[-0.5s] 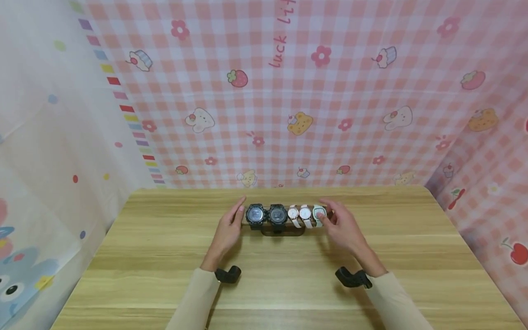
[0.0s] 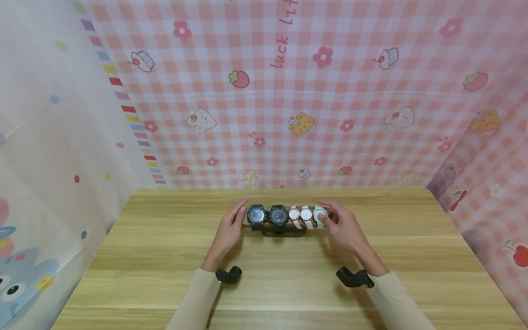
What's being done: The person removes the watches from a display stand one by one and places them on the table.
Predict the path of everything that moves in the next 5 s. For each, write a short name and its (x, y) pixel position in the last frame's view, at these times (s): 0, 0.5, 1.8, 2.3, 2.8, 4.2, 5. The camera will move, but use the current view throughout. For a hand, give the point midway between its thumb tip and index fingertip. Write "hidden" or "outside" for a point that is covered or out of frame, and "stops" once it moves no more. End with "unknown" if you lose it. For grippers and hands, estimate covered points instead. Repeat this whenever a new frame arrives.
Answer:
mint green digital watch: (319, 215) (320, 216) (346, 220) (350, 232) (348, 247) (337, 257) (335, 261)
right hand: (314, 207) (314, 208) (338, 212) (342, 223) (339, 237) (328, 247) (326, 251)

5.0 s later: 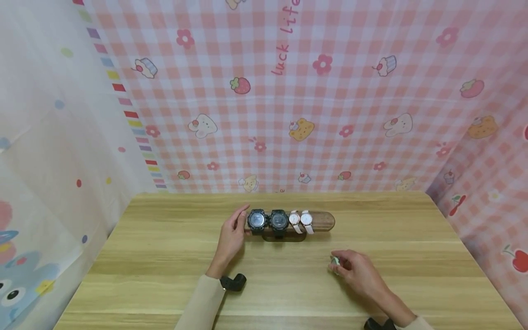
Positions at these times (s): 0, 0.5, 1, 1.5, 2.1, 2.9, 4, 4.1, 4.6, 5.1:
white watch with pale lilac strap: (306, 220) (306, 220) (306, 220) (307, 218) (307, 218) (324, 217) (332, 230) (329, 233) (319, 248) (315, 254)
right hand: (326, 255) (325, 227) (306, 214) (301, 211) (302, 212) (318, 210) (325, 225) (323, 227) (313, 241) (309, 246)

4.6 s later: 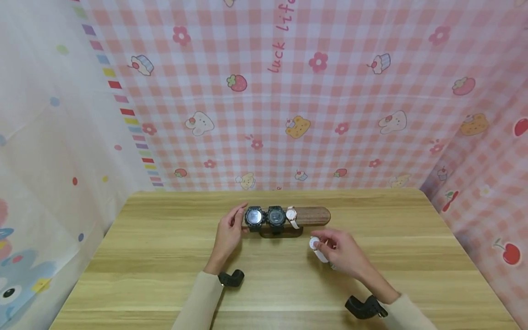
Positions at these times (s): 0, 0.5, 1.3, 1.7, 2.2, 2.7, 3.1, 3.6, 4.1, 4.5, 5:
white watch with pale lilac strap: (315, 244) (311, 250) (306, 256) (304, 261) stops
right hand: (309, 237) (305, 242) (299, 248) (296, 253) (297, 250) (301, 237) (299, 218) (292, 207) (287, 207) stops

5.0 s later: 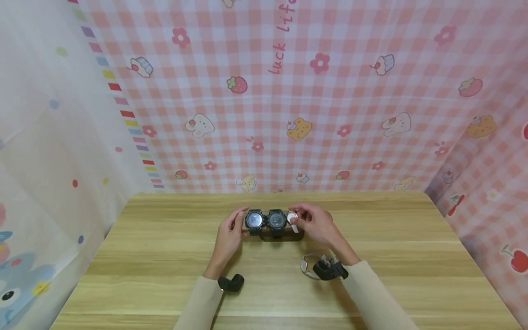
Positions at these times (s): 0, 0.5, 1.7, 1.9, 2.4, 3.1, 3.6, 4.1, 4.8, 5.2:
rose gold watch with cream strap: (292, 218) (293, 218) (308, 217) (313, 217) (320, 216) (329, 216) (330, 217) (316, 223) (290, 244) (283, 254)
right hand: (287, 213) (287, 212) (303, 211) (307, 211) (313, 211) (323, 210) (323, 210) (309, 218) (283, 238) (277, 248)

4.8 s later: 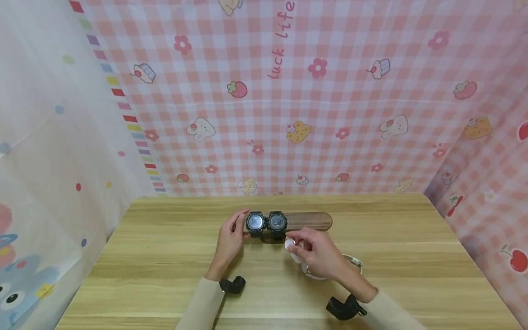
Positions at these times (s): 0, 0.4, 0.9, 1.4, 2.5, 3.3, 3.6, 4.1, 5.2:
rose gold watch with cream strap: (290, 245) (284, 255) (281, 262) (280, 267) stops
left hand: (247, 210) (247, 211) (247, 211) (246, 211) (246, 211) (246, 211) (246, 211) (247, 211) (257, 218)
right hand: (284, 240) (278, 249) (276, 254) (275, 258) (282, 244) (312, 209) (308, 210) stops

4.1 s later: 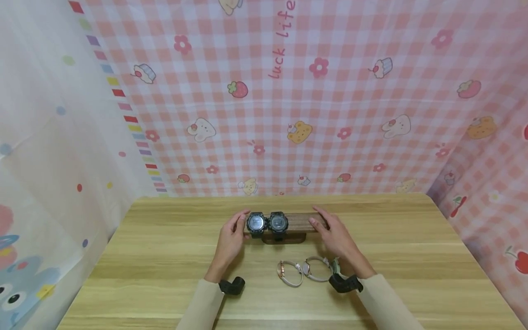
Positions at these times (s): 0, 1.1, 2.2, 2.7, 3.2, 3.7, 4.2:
chunky black sports watch: (257, 223) (256, 223) (245, 223) (237, 223) (229, 225) (231, 235) (243, 246)
left hand: (248, 211) (258, 218) (249, 219) (241, 219) (234, 221) (235, 230) (247, 241)

